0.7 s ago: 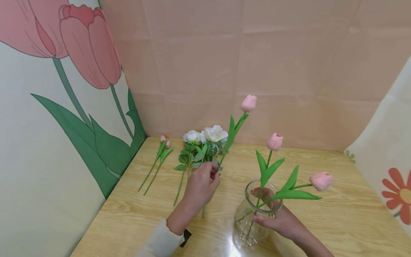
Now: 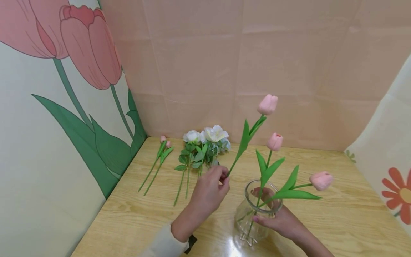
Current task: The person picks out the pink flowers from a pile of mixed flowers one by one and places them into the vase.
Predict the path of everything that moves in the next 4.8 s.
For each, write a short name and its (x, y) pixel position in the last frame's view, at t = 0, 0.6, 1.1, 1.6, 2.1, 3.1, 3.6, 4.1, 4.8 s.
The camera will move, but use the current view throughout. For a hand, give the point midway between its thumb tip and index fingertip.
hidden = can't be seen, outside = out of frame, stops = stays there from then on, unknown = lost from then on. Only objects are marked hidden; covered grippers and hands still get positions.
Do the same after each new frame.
pink tulip with green leaves: (243, 146) (250, 141) (249, 130) (253, 133) (260, 137) (273, 148) (277, 153) (277, 158) (279, 166)
left hand: (239, 178) (249, 171) (254, 164) (261, 165) (264, 169) (270, 180) (270, 184) (270, 186) (269, 190)

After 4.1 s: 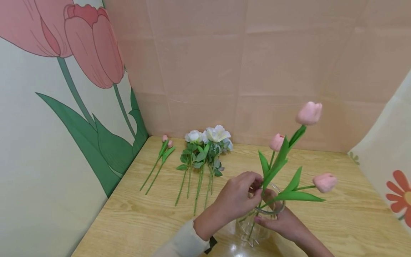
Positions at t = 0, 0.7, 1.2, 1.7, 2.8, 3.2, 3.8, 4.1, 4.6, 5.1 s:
pink tulip with green leaves: (280, 158) (281, 167) (281, 167) (279, 190) stops
left hand: (273, 187) (271, 191) (271, 192) (270, 191) (271, 190) (268, 186) (258, 182) (254, 181) (246, 180) (240, 178)

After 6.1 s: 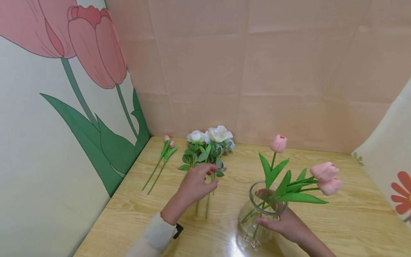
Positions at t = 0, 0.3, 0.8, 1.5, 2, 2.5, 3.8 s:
left hand: (229, 176) (223, 174) (215, 172) (204, 170) (196, 168) (190, 167) (174, 163)

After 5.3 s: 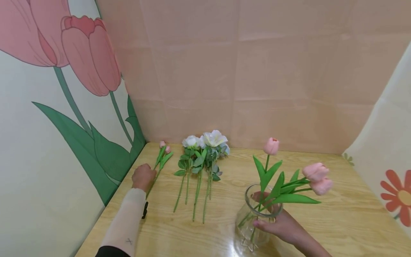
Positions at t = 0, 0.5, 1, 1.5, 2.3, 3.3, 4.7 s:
pink tulip with green leaves: (159, 158) (159, 157) (159, 157) (157, 158) (149, 155) (155, 150) (173, 149)
left hand: (163, 173) (163, 174) (162, 174) (160, 175) (158, 171) (164, 166) (184, 166)

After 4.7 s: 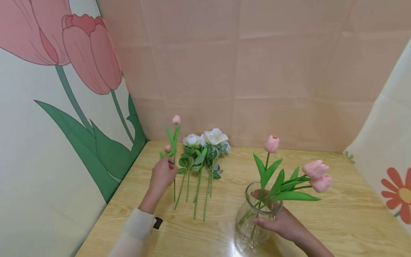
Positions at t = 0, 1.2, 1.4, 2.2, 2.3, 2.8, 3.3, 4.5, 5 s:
pink tulip with green leaves: (174, 147) (188, 146) (191, 146) (203, 146) (204, 146) (209, 146) (215, 146) (230, 145) (235, 142)
left hand: (184, 165) (200, 166) (202, 166) (214, 167) (215, 167) (220, 169) (228, 169) (242, 171) (247, 168)

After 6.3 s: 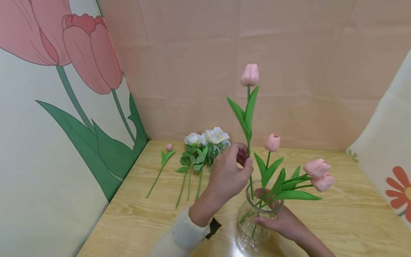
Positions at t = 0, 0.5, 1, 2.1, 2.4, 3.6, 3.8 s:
pink tulip with green leaves: (248, 133) (252, 136) (257, 143) (267, 162) (268, 167) (269, 177) (269, 178)
left hand: (261, 157) (263, 161) (266, 165) (271, 182) (270, 186) (269, 194) (267, 195)

